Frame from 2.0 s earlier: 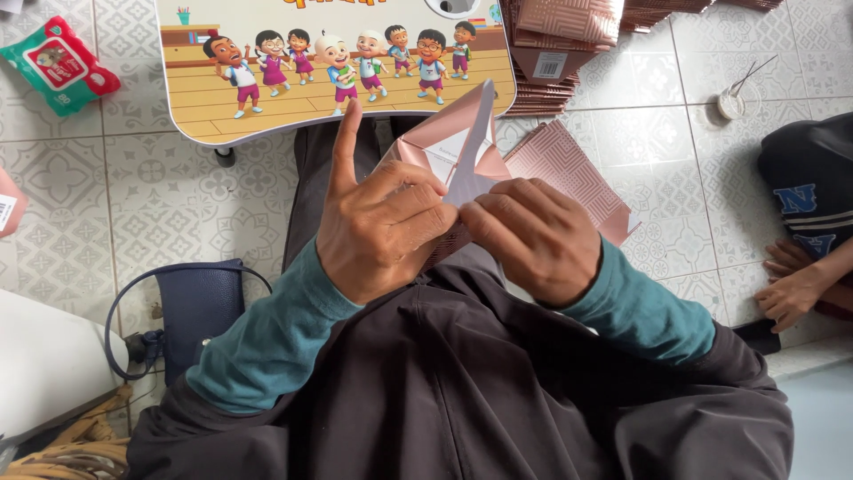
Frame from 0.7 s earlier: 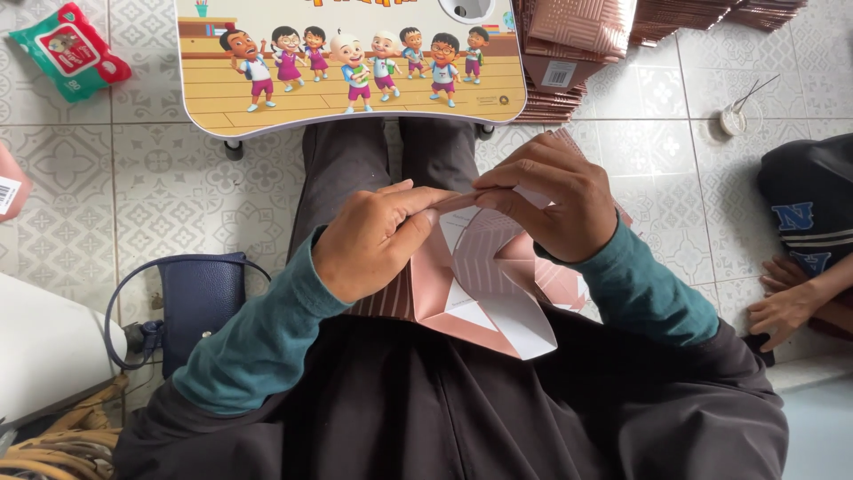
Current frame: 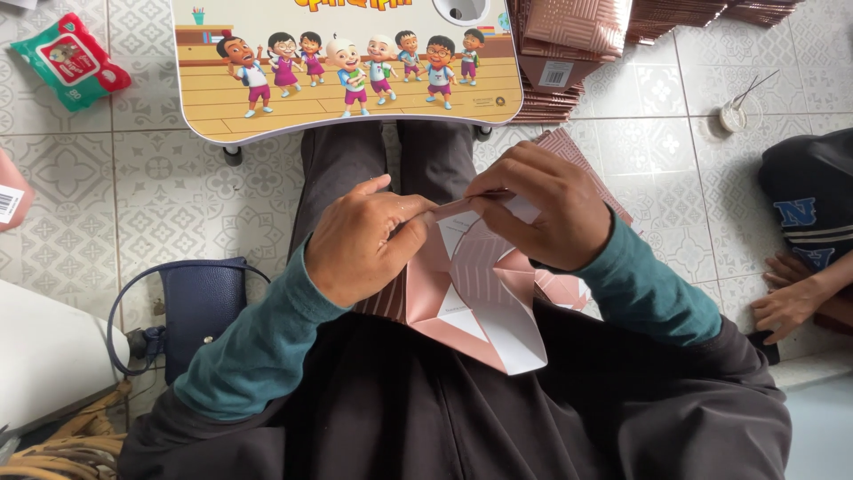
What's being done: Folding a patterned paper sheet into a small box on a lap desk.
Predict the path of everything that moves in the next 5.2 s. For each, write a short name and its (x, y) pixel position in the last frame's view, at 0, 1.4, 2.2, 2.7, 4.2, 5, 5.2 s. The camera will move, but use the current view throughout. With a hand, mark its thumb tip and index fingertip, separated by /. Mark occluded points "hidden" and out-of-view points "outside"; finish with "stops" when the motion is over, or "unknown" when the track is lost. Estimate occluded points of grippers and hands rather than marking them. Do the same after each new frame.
rose-gold patterned paper bag: (460, 273) (413, 87) (403, 47) (392, 54) (382, 49) (393, 49) (391, 49)
left hand: (421, 216)/(435, 219) (357, 170)/(360, 107) (365, 135)/(354, 80) (338, 114)/(353, 98) (355, 94)/(346, 100) (385, 121)/(363, 74) (397, 128)/(360, 80)
right hand: (474, 199)/(473, 194) (578, 38)/(588, 8) (482, 119)/(515, 56) (457, 95)/(445, 78) (441, 91)/(450, 89) (436, 89)/(441, 77) (422, 116)/(431, 75)

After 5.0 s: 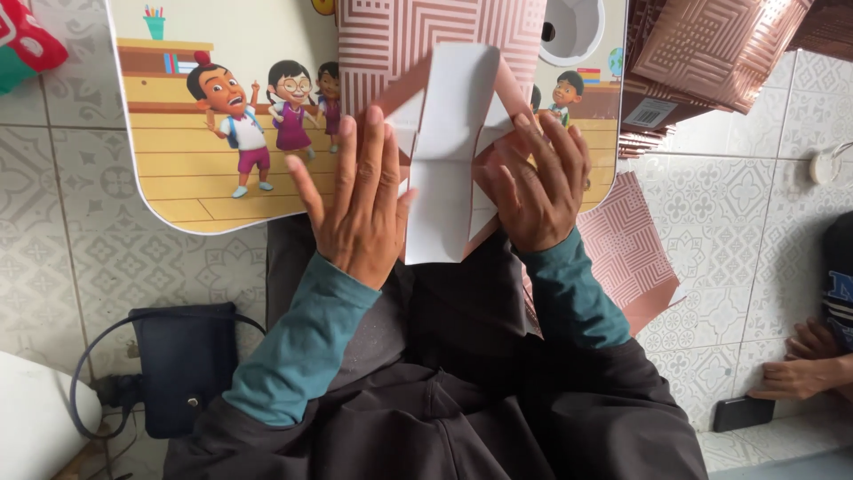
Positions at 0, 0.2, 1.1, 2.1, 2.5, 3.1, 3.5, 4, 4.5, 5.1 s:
rose-gold patterned paper bag: (440, 87) (437, 81) (433, 89) (434, 81) (429, 74) (432, 87) (433, 80) (430, 80) (437, 92) (438, 107)
left hand: (411, 183)/(391, 127) (426, 189)/(384, 124) (424, 188)/(409, 133) (384, 148)/(398, 144) (406, 193)/(401, 168) (402, 204)/(410, 160) (395, 204)/(418, 171) (406, 204)/(404, 177) (392, 149)/(424, 151) (404, 163)/(422, 162)
right hand: (490, 158)/(501, 142) (462, 194)/(486, 130) (404, 215)/(405, 156) (523, 156)/(492, 144) (395, 184)/(396, 136) (501, 159)/(511, 114) (477, 224)/(499, 172) (478, 218)/(486, 185) (486, 177)/(500, 163) (374, 216)/(359, 209)

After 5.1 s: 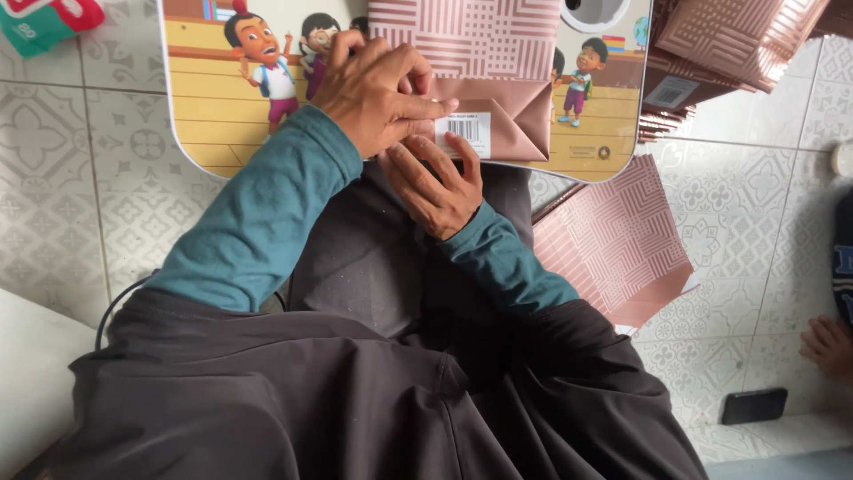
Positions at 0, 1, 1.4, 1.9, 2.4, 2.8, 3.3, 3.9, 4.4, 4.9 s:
rose-gold patterned paper bag: (462, 53) (462, 38) (465, 24) (466, 15) (489, 1) (543, 34) (505, 43) (852, 10) outside outside
left hand: (427, 114)/(445, 111) (432, 120)/(455, 98) (459, 155)/(448, 88) (496, 158)/(491, 98) (440, 130)/(444, 111) (349, 147)/(327, 111) (353, 144)/(361, 137) (734, 8)/outside (671, 15)/outside (677, 9)/outside
right hand: (396, 167)/(383, 156) (513, 179)/(511, 144) (450, 126)/(478, 65) (516, 179)/(548, 132) (564, 164)/(606, 111) (511, 164)/(511, 141) (542, 173)/(540, 167) outside (819, 28)/(848, 17) (831, 32)/outside

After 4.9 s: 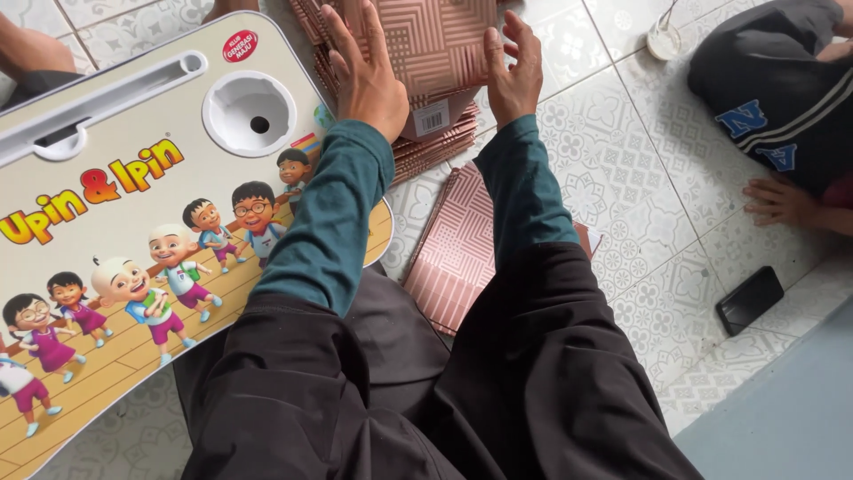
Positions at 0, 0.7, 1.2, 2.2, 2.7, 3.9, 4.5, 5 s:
rose-gold patterned paper sheet: (456, 243) (504, 256) (503, 256) (500, 264) (514, 255) (534, 293) (528, 301) (508, 341)
left hand: (381, 86)/(367, 4) (441, 278)/(429, 242) (435, 288)/(417, 262) (436, 293)/(419, 267) (440, 282)/(424, 259) (474, 280)/(454, 257) (484, 301)/(461, 275) (461, 346)/(442, 308)
right hand: (491, 35)/(509, 13) (520, 270)/(543, 251) (538, 305)/(571, 302) (559, 303)/(569, 304) (588, 299)/(583, 300) (594, 356)/(609, 307) (598, 331)/(581, 299) (700, 381)/(638, 315)

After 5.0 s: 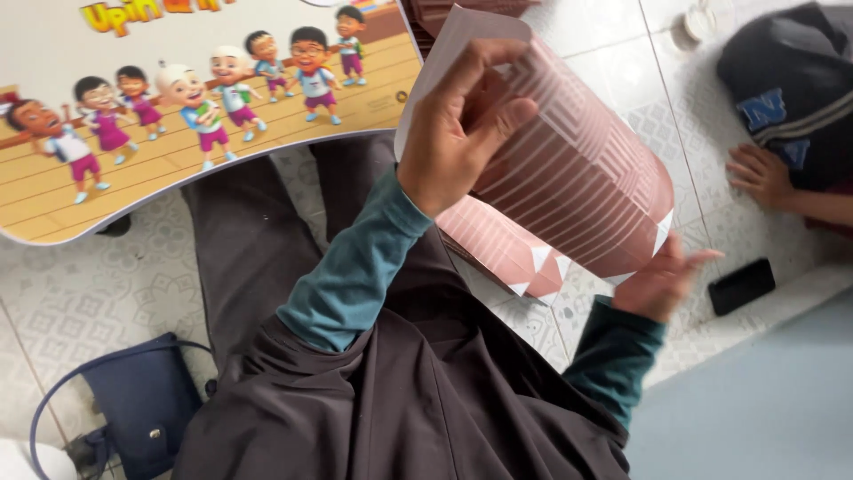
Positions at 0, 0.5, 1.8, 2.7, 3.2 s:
rose-gold patterned paper sheet: (560, 160) outside (233, 54) (241, 72) (239, 86)
left hand: (534, 111)/(527, 60) (182, 3)/outside (257, 133)/(235, 90) (254, 142)/(235, 92) (163, 181)/(138, 128)
right hand: (716, 266)/(661, 217) outside (307, 114)/(294, 99) (300, 148)/(281, 128) (378, 119)/(373, 111)

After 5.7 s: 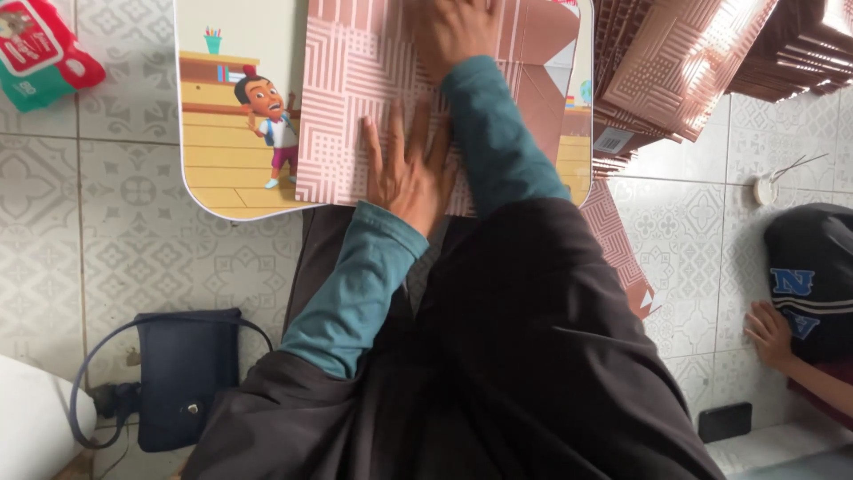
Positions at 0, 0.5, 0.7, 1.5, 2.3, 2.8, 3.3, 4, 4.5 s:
rose-gold patterned paper sheet: (426, 100) (425, 102) (433, 98) (446, 76) (468, 103) (446, 73) (456, 73) (461, 63) (466, 70)
left hand: (454, 165)/(444, 116) (451, 170)/(449, 120) (451, 170)/(447, 120) (397, 145)/(346, 98) (420, 126)/(403, 113) (382, 113)/(342, 58) (383, 110)/(369, 68) (387, 101)/(376, 82) (397, 126)/(377, 85)
right hand: (422, 6)/outside (528, 22)/outside (547, 20)/(553, 12) outside (539, 102)/(550, 109) (513, 69)/(535, 25) (491, 30)/outside (382, 25)/outside (380, 31)/outside

